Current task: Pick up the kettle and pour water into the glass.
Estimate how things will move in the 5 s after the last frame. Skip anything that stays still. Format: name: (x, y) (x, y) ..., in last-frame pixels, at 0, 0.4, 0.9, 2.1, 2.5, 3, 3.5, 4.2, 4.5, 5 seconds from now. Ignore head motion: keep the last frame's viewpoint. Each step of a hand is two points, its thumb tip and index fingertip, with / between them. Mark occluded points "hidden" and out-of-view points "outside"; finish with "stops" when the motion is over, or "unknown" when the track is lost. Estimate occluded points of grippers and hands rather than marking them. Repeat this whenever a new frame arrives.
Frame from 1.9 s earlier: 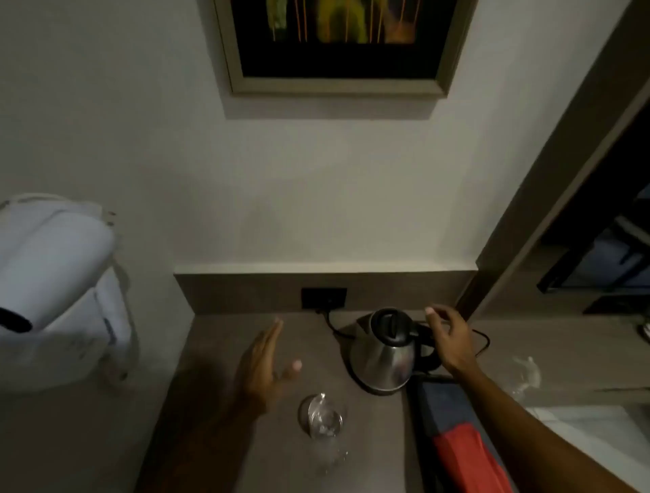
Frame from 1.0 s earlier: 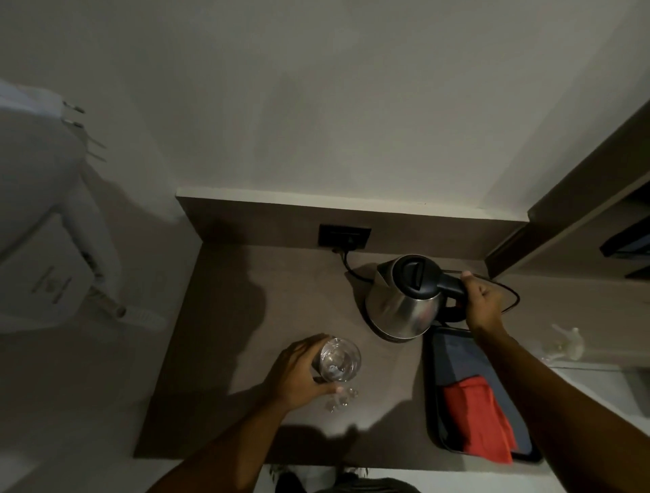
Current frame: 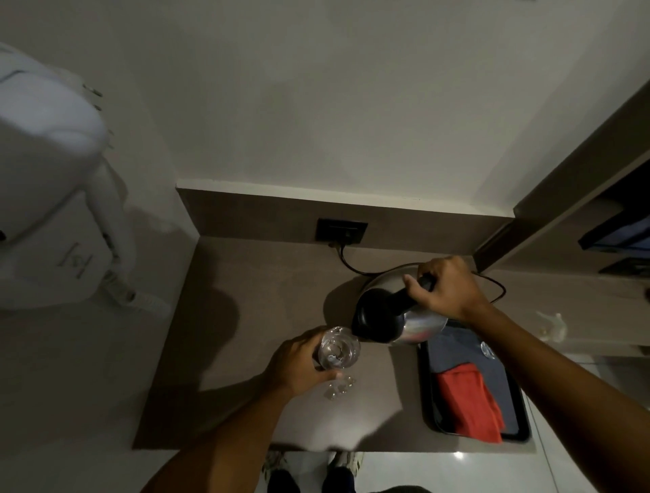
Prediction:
right hand: (405, 276)/(424, 292) (394, 284)/(418, 295) (386, 284)/(418, 298) (381, 284)/(419, 293) (382, 280)/(421, 289) (384, 274)/(425, 283) (384, 270)/(428, 279) (375, 275)/(416, 285) (378, 280)/(413, 294) (436, 267)/(432, 287)

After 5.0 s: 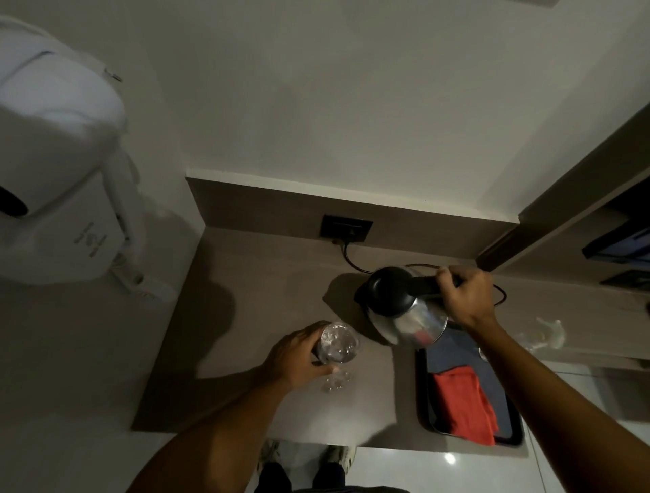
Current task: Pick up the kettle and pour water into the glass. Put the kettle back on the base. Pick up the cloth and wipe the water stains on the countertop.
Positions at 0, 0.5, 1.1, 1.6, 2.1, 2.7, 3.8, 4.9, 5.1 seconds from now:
steel electric kettle with black handle: (406, 308) (406, 283) (410, 286) (407, 289) (410, 287) stops
red cloth: (466, 405) (466, 405) (466, 405) (466, 405) (466, 405) (461, 399) (384, 354) (303, 400) (280, 375)
left hand: (339, 370)/(330, 321) (341, 370)/(332, 323) (339, 370)/(330, 322) (339, 369)/(330, 323) (341, 371)/(331, 324) (338, 372)/(330, 325) (255, 351)/(242, 322) (251, 352)/(242, 321) (250, 355)/(242, 321)
right hand: (440, 267)/(434, 288) (463, 272)/(450, 285) (475, 273)/(458, 290) (467, 277)/(456, 290) (475, 263)/(459, 281) (434, 403)/(461, 378) (365, 366)/(384, 342) (277, 446)/(294, 393) (260, 406)/(269, 368)

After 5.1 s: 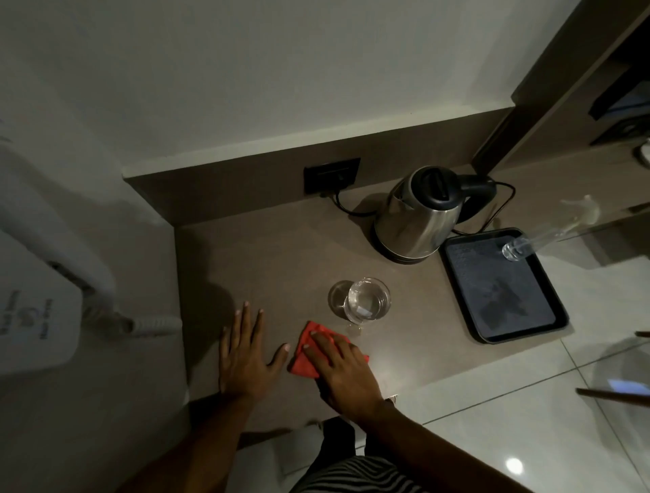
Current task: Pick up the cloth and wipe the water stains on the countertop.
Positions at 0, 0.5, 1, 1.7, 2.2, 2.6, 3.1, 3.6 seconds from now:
red cloth: (324, 352) (335, 335) (386, 354) (410, 307) (359, 360) (320, 329) (382, 363) (423, 308)
right hand: (317, 388)/(309, 349) (327, 365)/(326, 330) (390, 384)/(379, 348) (392, 329)/(401, 299) (353, 409)/(352, 361) (312, 356)/(314, 322) (383, 395)/(372, 358) (415, 333)/(418, 302)

